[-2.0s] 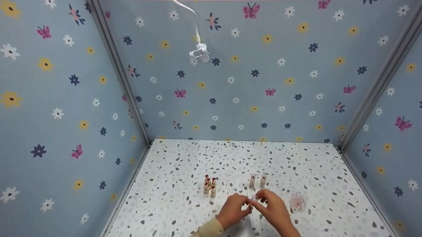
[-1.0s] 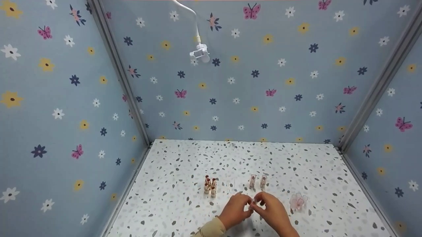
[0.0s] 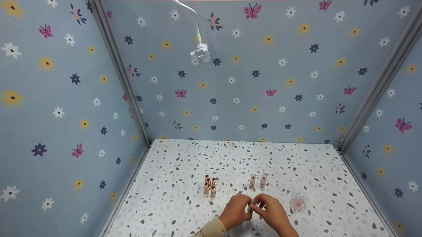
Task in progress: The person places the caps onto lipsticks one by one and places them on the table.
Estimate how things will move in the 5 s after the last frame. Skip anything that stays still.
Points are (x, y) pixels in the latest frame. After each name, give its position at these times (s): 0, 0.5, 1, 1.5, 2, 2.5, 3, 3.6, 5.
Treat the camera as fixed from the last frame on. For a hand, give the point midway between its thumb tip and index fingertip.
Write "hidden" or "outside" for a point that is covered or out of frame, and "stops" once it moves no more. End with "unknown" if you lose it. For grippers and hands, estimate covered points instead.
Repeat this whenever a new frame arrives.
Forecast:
pink lipstick tube: (251, 208) (251, 207) (246, 197) (244, 188) (241, 185) stops
clear lipstick cap: (253, 203) (253, 202) (246, 192) (245, 183) (241, 180) stops
left hand: (247, 205) (248, 204) (242, 196) (240, 185) (236, 184) (236, 181) (236, 179) (234, 178) (217, 182)
right hand: (247, 201) (248, 200) (257, 196) (259, 197) (261, 197) (261, 196) (263, 197) (263, 197) (288, 195)

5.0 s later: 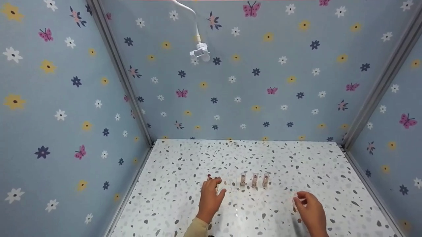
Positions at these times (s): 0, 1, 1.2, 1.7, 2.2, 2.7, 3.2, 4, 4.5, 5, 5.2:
pink lipstick tube: (216, 190) (216, 190) (216, 190) (216, 190) (215, 191) (214, 191) (215, 191) (218, 192) (232, 194) (242, 197) (244, 198)
clear lipstick cap: hidden hidden hidden (307, 198) (306, 198) (307, 198) (311, 199) (298, 186) (279, 185) (264, 185) (259, 186)
left hand: (219, 181) (210, 190) (211, 191) (210, 191) (212, 189) (212, 188) (213, 188) (215, 191) (229, 193) (238, 196) (241, 197)
right hand: (291, 193) (306, 194) (307, 193) (304, 194) (303, 194) (304, 196) (307, 196) (291, 182) (273, 182) (258, 183) (254, 184)

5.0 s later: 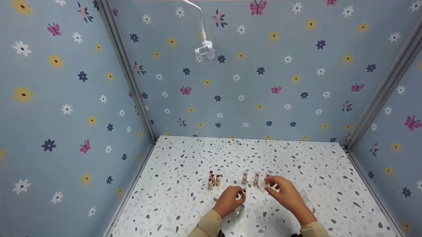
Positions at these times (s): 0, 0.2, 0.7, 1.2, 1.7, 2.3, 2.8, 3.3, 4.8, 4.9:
pink lipstick tube: (243, 195) (246, 196) (250, 198) (251, 198) (252, 197) (251, 196) (238, 185) (235, 180) stops
clear lipstick cap: (266, 183) (261, 185) (253, 189) (252, 193) (253, 192) (253, 192) (239, 180) (235, 175) stops
left hand: (240, 194) (242, 195) (246, 197) (249, 195) (249, 195) (248, 193) (236, 182) (231, 176) stops
right hand: (260, 181) (255, 182) (249, 186) (249, 188) (249, 188) (250, 187) (258, 186) (266, 186) (270, 188) (272, 188)

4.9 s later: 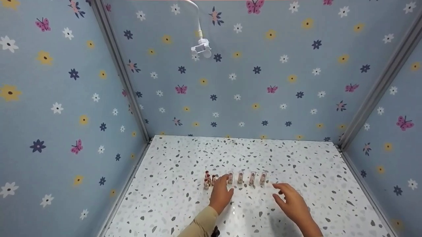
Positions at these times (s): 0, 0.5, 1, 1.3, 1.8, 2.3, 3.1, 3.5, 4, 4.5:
clear lipstick cap: hidden hidden hidden hidden (300, 196) (299, 195) (303, 197) (303, 194) (297, 189) (286, 185)
left hand: (226, 179) (213, 185) (202, 183) stops
right hand: (268, 188) (275, 187) (284, 185) (292, 185) (298, 193) (295, 195) (300, 195) (299, 190) (292, 185) (280, 182)

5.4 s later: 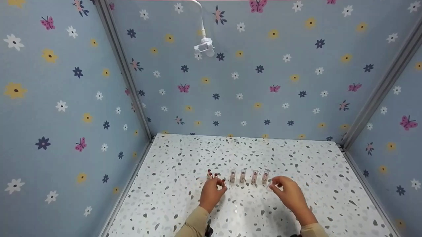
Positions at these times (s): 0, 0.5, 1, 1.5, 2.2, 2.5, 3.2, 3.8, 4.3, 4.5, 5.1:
pink lipstick tube: (223, 184) (241, 192) (246, 194) (248, 195) (249, 195) (251, 194) (252, 191) (259, 189) (264, 189) stops
clear lipstick cap: (270, 183) (260, 182) (251, 185) (249, 190) (251, 190) (253, 190) (253, 186) (261, 184) (265, 184) stops
left hand: (220, 183) (237, 190) (243, 193) (244, 192) (244, 194) (247, 193) (248, 188) (256, 186) (260, 185) stops
right hand: (266, 180) (255, 179) (247, 181) (245, 184) (246, 187) (248, 186) (269, 190) (273, 190) stops

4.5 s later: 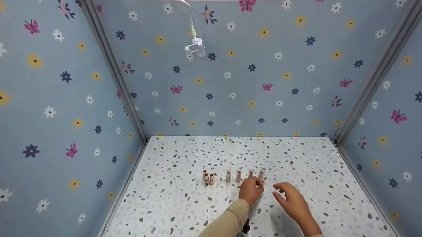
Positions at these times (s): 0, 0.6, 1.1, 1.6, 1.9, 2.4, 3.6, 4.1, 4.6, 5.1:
left hand: (257, 184) (258, 184) (257, 185) (251, 185) (246, 185) (221, 176) (201, 175) (200, 176) (203, 177) (205, 177)
right hand: (268, 187) (268, 186) (269, 186) (272, 189) (277, 189) (287, 188) (288, 193) stops

